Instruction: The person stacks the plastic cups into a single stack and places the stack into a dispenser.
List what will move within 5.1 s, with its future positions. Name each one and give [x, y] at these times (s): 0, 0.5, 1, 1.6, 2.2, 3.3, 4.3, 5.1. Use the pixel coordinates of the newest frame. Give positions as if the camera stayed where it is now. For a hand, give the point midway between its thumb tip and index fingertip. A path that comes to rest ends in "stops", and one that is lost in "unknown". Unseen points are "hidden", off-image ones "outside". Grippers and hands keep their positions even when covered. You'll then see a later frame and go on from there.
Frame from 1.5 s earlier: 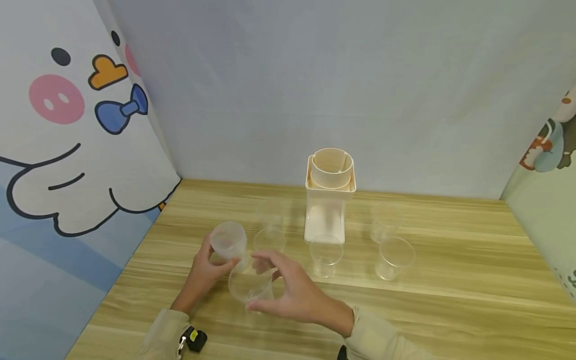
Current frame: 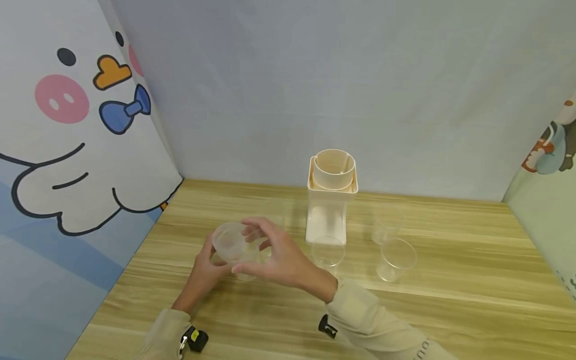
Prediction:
clear plastic cup: [238, 251] [233, 241] [228, 231] [223, 223] [224, 233] [227, 240] [228, 241] hidden
right hand: [238, 240] [237, 232] [230, 220] [220, 211] [222, 224] [223, 227] [234, 230] [263, 238]

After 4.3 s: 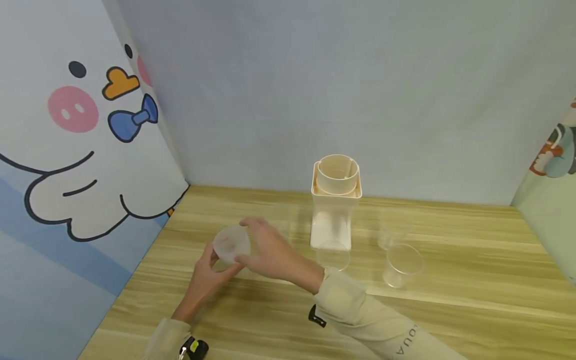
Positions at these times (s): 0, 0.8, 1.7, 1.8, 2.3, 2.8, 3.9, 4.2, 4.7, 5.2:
right hand: [238, 236] [266, 243] [306, 254] [310, 255] [331, 258] [355, 260] [401, 255] [399, 257] [398, 255] [392, 256]

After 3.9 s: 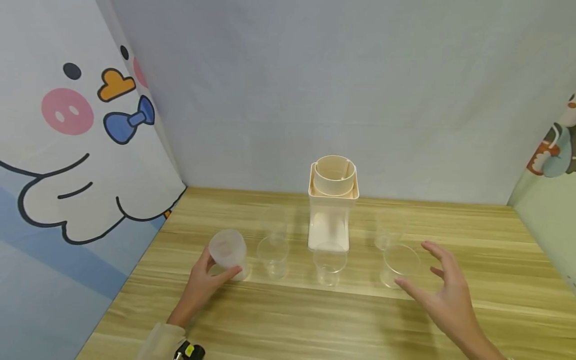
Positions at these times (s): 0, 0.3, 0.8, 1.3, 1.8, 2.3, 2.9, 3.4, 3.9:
clear plastic cup: [399, 266] [399, 266] [399, 266] [396, 265] [395, 266] [392, 265] [388, 263] [384, 263] [378, 262]
right hand: [398, 257] [397, 258] [395, 256] [390, 257] [391, 258] [387, 256] [382, 254] [378, 253] [373, 252]

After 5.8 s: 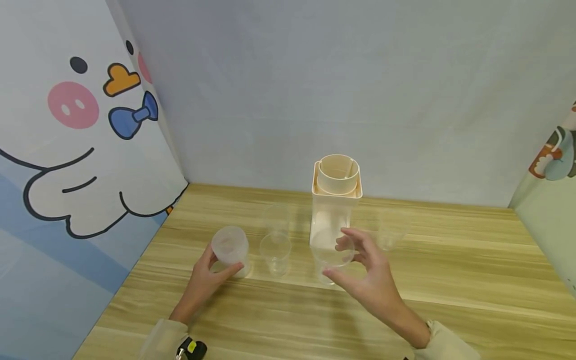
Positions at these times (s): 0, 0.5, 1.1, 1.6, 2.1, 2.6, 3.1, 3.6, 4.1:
clear plastic cup: [331, 255] [318, 254] [308, 250] [298, 246] [290, 242] [280, 234] [269, 231] [258, 227] [244, 222]
right hand: [327, 246] [315, 245] [304, 242] [295, 239] [286, 233] [278, 228] [267, 224] [256, 219] [242, 214]

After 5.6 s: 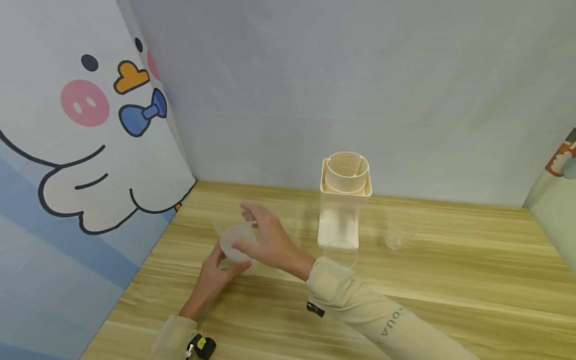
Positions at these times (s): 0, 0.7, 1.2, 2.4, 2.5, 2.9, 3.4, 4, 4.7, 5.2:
clear plastic cup: [236, 230] [238, 245] [238, 245] hidden hidden hidden hidden hidden hidden hidden
right hand: [236, 220] [238, 231] [238, 233] [255, 229] [257, 229] [266, 234] [271, 239] [277, 238] [276, 243] [275, 245]

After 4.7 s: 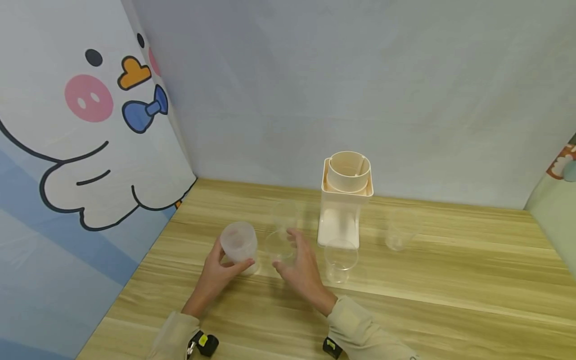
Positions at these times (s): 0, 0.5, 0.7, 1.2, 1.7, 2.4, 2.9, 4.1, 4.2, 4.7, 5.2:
clear plastic cup: [282, 250] [280, 253] [279, 253] [281, 251] [285, 245] [286, 238] [285, 233] [278, 225] [277, 224] [269, 218] [257, 213]
right hand: [278, 242] [276, 244] [276, 245] [277, 244] [277, 240] [277, 231] [276, 228] [269, 219] [268, 218] [262, 212] [250, 207]

